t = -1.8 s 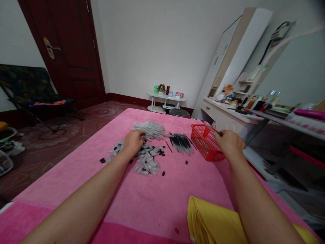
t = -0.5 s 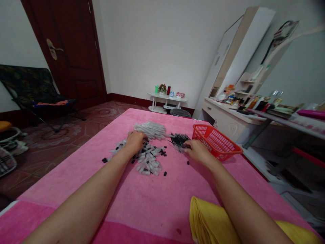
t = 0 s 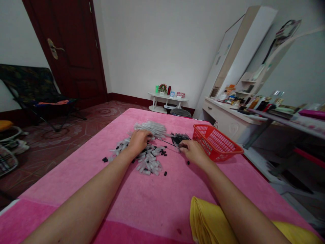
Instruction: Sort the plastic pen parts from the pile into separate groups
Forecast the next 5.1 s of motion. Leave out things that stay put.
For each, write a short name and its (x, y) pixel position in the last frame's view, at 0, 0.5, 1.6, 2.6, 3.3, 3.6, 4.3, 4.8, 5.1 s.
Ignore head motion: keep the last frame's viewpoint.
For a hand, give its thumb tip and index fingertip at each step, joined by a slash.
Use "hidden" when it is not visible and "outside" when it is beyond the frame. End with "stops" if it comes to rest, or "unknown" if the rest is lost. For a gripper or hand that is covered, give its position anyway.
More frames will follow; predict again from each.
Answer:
translucent pen barrel: (151, 138) (154, 139) (157, 134) (164, 143) (165, 145) stops
small black end plug: (188, 163) (188, 163) (188, 163) (175, 144) (174, 147) (173, 147) hidden hidden hidden
left hand: (148, 139)/(152, 137) (151, 139)/(156, 138) (156, 136)/(161, 133) (164, 145)/(170, 143) (166, 147)/(171, 146) stops
right hand: (182, 149)/(178, 148) (182, 150)/(178, 148) (179, 145)/(177, 141) (177, 147)/(175, 144) (175, 148)/(173, 146) (176, 144)/(175, 152) (174, 147)/(176, 156) (173, 146)/(174, 151) (173, 146)/(174, 150)

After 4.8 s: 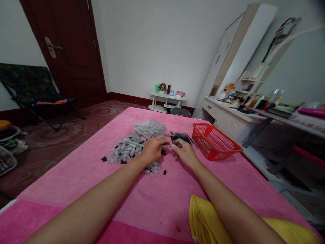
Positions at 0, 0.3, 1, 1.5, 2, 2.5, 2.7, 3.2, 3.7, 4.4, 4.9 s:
translucent pen barrel: (165, 144) (165, 144) (165, 145) (164, 144) (154, 134) (152, 133) (151, 133) (154, 134) (157, 137) (162, 138) (177, 132)
translucent pen cap: hidden hidden hidden hidden (160, 160) (166, 156) (170, 149) (174, 143) (173, 143) (176, 145) hidden
left hand: (166, 146)/(170, 146) (165, 146)/(170, 145) (166, 147)/(170, 147) (161, 146)/(169, 146) (158, 131)/(154, 128) (156, 130)/(151, 130) (153, 129)/(149, 129) (156, 130)/(152, 132) (158, 131)/(154, 133) (162, 133)/(155, 132) (163, 132)/(163, 131)
right hand: (172, 145)/(174, 150) (172, 145)/(173, 148) (172, 145)/(174, 154) (170, 145)/(171, 156) (160, 166)/(157, 157) (165, 163)/(164, 159) (169, 152)/(169, 148) (175, 143)/(177, 141) (173, 144)/(174, 142) (175, 145)/(178, 146) (182, 138)/(184, 140)

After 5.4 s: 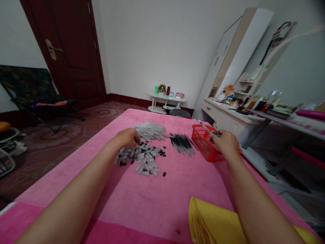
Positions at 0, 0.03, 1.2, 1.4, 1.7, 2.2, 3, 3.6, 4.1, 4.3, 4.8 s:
translucent pen barrel: hidden hidden (152, 132) (150, 132) (154, 133) (158, 137) (149, 134) (156, 137) (160, 143) (161, 144) (163, 145)
black ink refill: hidden hidden (186, 141) (180, 131) (175, 137) (173, 139) hidden hidden hidden hidden hidden
small black end plug: hidden hidden hidden hidden hidden hidden (164, 154) (166, 152) (171, 148) stops
left hand: (137, 146)/(139, 144) (136, 147)/(139, 145) (153, 130)/(152, 129) (152, 132)/(154, 128) (149, 134)/(156, 131) (149, 139)/(158, 136) (150, 135)/(155, 131) (152, 141)/(160, 137) (156, 144)/(163, 142) stops

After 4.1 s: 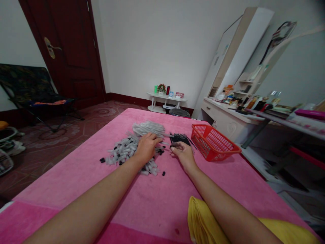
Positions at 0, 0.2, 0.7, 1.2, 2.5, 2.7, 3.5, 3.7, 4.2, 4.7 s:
translucent pen barrel: (159, 142) (160, 144) (162, 145) (166, 146) (167, 146) (166, 146) (149, 129) (144, 128) (145, 130) (146, 132)
left hand: (155, 144)/(163, 141) (155, 144)/(163, 142) (156, 146)/(163, 143) (158, 146)/(165, 145) (158, 146)/(166, 145) (157, 146)/(166, 145) (153, 132)/(152, 130) (150, 130)/(147, 128) stops
right hand: (171, 148)/(172, 146) (171, 148)/(172, 146) (171, 148)/(172, 146) (173, 148)/(173, 149) (174, 144)/(174, 153) (173, 145)/(173, 153) (168, 153)/(164, 148) (164, 156)/(154, 150) (158, 159)/(156, 156) (157, 162)/(154, 159)

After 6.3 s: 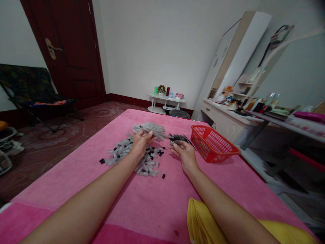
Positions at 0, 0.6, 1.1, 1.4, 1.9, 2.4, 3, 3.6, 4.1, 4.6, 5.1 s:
translucent pen barrel: (150, 133) (158, 138) (161, 139) (161, 139) (170, 133) (212, 130) hidden hidden hidden hidden hidden
translucent pen barrel: hidden hidden hidden hidden hidden hidden hidden (139, 137) (155, 140) (154, 138) (155, 141)
black ink refill: hidden hidden hidden hidden hidden hidden hidden hidden hidden (188, 143) (175, 142)
left hand: (154, 132)/(152, 132) (160, 135)/(157, 135) (163, 138)/(157, 136) (163, 139)/(158, 136) (165, 139)/(164, 139) (132, 139)/(138, 138) (135, 140)/(137, 138) (139, 138)/(140, 136) (154, 143)/(157, 142) (151, 142)/(156, 139) (152, 142)/(157, 140)
right hand: (174, 144)/(175, 142) (172, 144)/(173, 143) (174, 144)/(175, 146) (174, 146)/(176, 148) (179, 139)/(178, 141) (214, 134)/(216, 134) (175, 152)/(177, 151) (175, 152)/(178, 150) (178, 153)/(180, 152) (196, 144)/(193, 145) (188, 141)/(186, 141)

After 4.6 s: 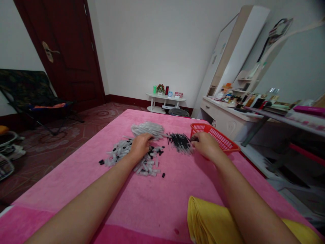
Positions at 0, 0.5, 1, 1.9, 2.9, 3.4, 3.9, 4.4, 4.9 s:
translucent pen barrel: (152, 138) (154, 140) (156, 139) (148, 135) (161, 146) stops
black ink refill: (187, 141) (173, 141) (171, 140) hidden hidden hidden hidden hidden hidden
small black end plug: (164, 176) (164, 176) (164, 176) (162, 175) (169, 149) (170, 148) hidden hidden hidden
left hand: (149, 141)/(154, 139) (150, 142)/(155, 139) (151, 143)/(156, 140) (149, 136)/(151, 134) (161, 148)/(164, 146) stops
right hand: (194, 142)/(192, 143) (186, 140)/(184, 140) (184, 140)/(183, 139) (166, 177)/(162, 177) (170, 149)/(169, 148) (170, 149)/(169, 147) (169, 145)/(170, 151) (168, 148)/(169, 153) (167, 147)/(169, 153)

